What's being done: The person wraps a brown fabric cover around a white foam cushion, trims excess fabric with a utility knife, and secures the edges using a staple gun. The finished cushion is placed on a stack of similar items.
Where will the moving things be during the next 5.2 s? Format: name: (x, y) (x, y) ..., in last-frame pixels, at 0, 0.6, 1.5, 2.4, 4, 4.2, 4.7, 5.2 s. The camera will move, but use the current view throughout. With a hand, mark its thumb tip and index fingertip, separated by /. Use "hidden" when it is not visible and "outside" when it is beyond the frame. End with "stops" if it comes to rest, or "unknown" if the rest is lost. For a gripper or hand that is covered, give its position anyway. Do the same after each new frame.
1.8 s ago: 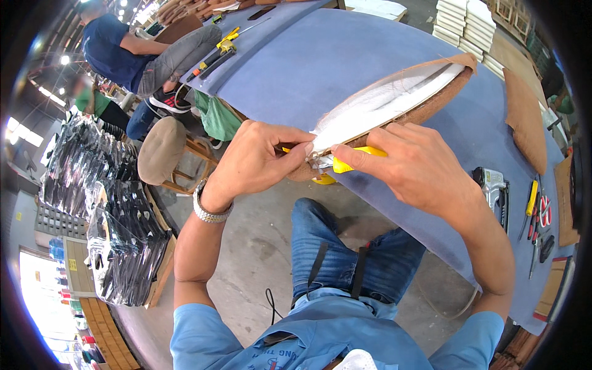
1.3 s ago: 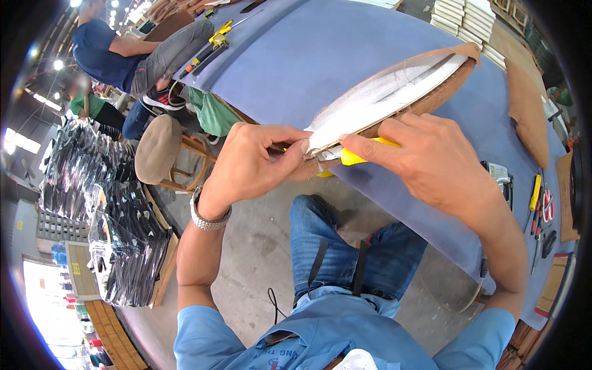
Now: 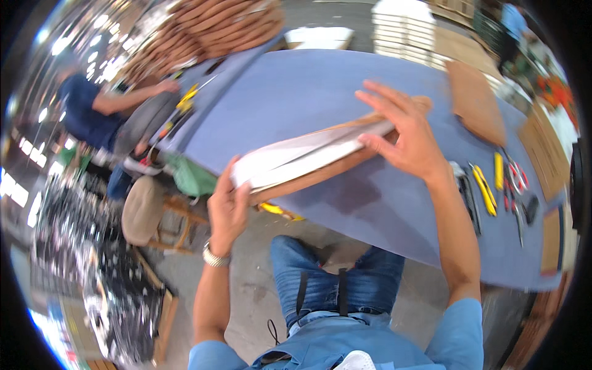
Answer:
brown fabric-covered foam cushion: (328, 155) (313, 148) (325, 168) (323, 171) (318, 170) (327, 166) (338, 170) (340, 167)
left hand: (243, 182)/(233, 158) (220, 174)/(236, 170) (227, 198)/(233, 191) (231, 191)/(217, 166) (274, 188)/(270, 181) (264, 187)/(259, 183) stops
right hand: (361, 140)/(356, 98) (246, 171)/(240, 163) (243, 192)/(245, 180) (244, 183)/(248, 172) (278, 185)/(274, 178) (269, 182)/(263, 177) (260, 182)/(256, 178) (267, 185)/(260, 179)

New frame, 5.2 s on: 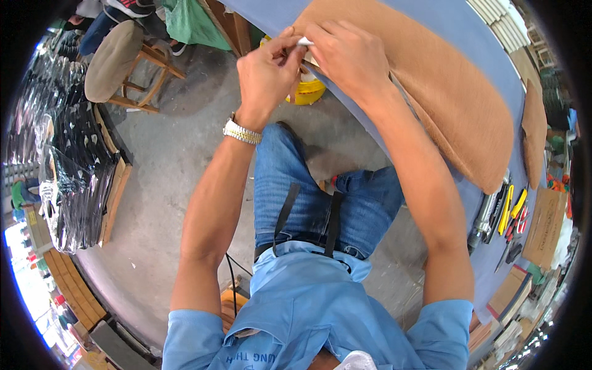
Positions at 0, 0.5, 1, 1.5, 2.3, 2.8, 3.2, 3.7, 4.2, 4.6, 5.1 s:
brown fabric-covered foam cushion: (430, 88) (423, 69) (472, 73) (484, 62) (473, 72) (468, 80) (489, 97) (469, 105) (458, 91) (446, 51) (478, 110)
left hand: (300, 52)/(296, 39) (293, 59)/(308, 27) (361, 66)/(396, 17) (363, 79)/(347, 23) (358, 125)/(337, 66) (353, 141)/(347, 79) (364, 140)/(367, 75) (314, 123)/(310, 75) (286, 13)/(312, 17) outside (525, 134)/(535, 122)
right hand: (315, 48)/(310, 36) (329, 58)/(315, 33) (436, 62)/(439, 41) (399, 32)/(401, 16) (386, 125)/(399, 118) (382, 138)/(398, 139) (403, 102)/(422, 78) (548, 110)/(545, 96) (536, 117)/(532, 115) (525, 86)/(516, 99) (526, 101)/(520, 109)

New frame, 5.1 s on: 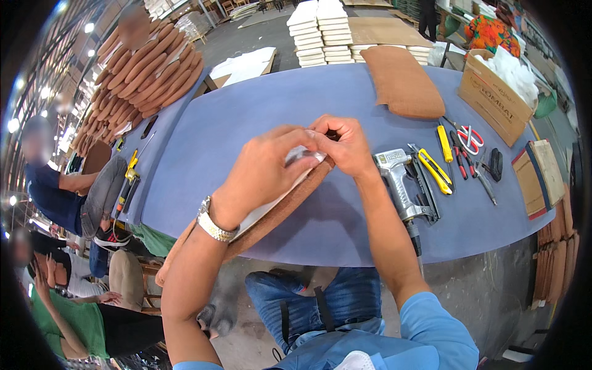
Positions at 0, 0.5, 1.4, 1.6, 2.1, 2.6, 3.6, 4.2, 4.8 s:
brown fabric-covered foam cushion: (264, 211) (270, 205) (264, 210) (265, 210) (261, 201) (262, 202) (263, 211) (273, 218) (280, 225)
left hand: (311, 165)/(309, 145) (311, 157)/(316, 133) (307, 162)/(313, 135) (308, 162)/(313, 132) (300, 154)/(289, 137) (304, 159)/(297, 147) (304, 162)/(303, 146) (308, 163)/(313, 148) (317, 191)/(320, 172)
right hand: (305, 132)/(312, 142) (320, 121)/(315, 137) (340, 125)/(312, 144) (340, 125)/(313, 144) (337, 122)/(310, 142) (337, 122)/(310, 143) (338, 125)/(313, 143) (350, 137)/(325, 152) (347, 145)/(324, 158)

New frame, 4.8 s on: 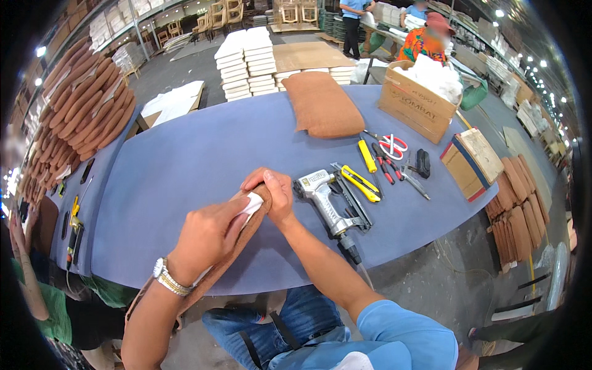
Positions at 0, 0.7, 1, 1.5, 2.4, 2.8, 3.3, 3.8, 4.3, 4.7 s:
brown fabric-covered foam cushion: (217, 259) (220, 272) (218, 275) (220, 265) (221, 273) (221, 271) (218, 268) (225, 271) (217, 282) (229, 285)
left hand: (246, 222)/(246, 203) (288, 242)/(286, 224) (283, 239)/(282, 228) (280, 236)/(281, 221) (286, 227)/(284, 217) (284, 228)/(282, 216) (285, 227)/(284, 215) (290, 230)/(290, 218) (297, 240)/(290, 216) (193, 316)/(168, 303)
right hand: (269, 174)/(249, 189) (303, 233)/(290, 216) (295, 238)/(287, 216) (292, 234)/(288, 216) (292, 226)/(291, 216) (294, 225)/(295, 214) (293, 224)/(295, 212) (299, 228)/(302, 216) (302, 228)/(290, 208) (313, 229)/(309, 223)

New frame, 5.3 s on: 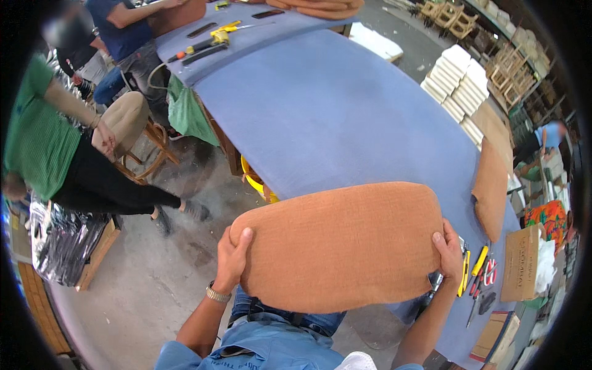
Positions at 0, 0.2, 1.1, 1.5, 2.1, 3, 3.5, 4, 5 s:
brown fabric-covered foam cushion: (338, 247) (336, 254) (405, 153) (406, 164) (406, 159) (408, 286) (270, 355) (159, 363) outside
left hand: (250, 231)/(245, 225) (233, 210)/(239, 219) (400, 126)/(395, 135) (426, 139)/(409, 129) (429, 138)/(409, 130) (401, 250)/(456, 232) (285, 321)/(289, 318) (169, 367)/(176, 357) outside
right hand: (431, 235)/(428, 218) (428, 249)/(427, 222) (400, 183)/(422, 169) (443, 143)/(431, 147) (448, 112)/(437, 109) (395, 294)/(405, 259) outside (115, 355)/(130, 354) outside

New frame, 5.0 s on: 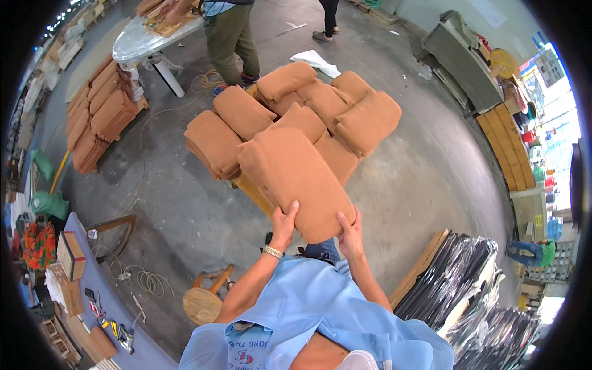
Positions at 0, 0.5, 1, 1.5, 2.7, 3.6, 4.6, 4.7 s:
brown fabric-covered foam cushion: (298, 183) (310, 148) (313, 150) (316, 139) hidden hidden hidden hidden
flat brown fabric cover: (102, 342) (102, 342) (102, 342) (102, 342) (102, 342) (102, 342) (111, 352) (122, 362)
left hand: (296, 203)/(293, 200) (309, 182)/(299, 181) (293, 284)/(287, 286) (286, 274)/(280, 274) (248, 359)/(247, 357) outside outside outside
right hand: (339, 214)/(349, 204) (348, 171)/(354, 166) (347, 176)/(345, 176) (340, 175)/(340, 178) (218, 307)/(220, 305) (164, 354)/(168, 353) (124, 352)/(121, 343) (135, 360)/(132, 350)

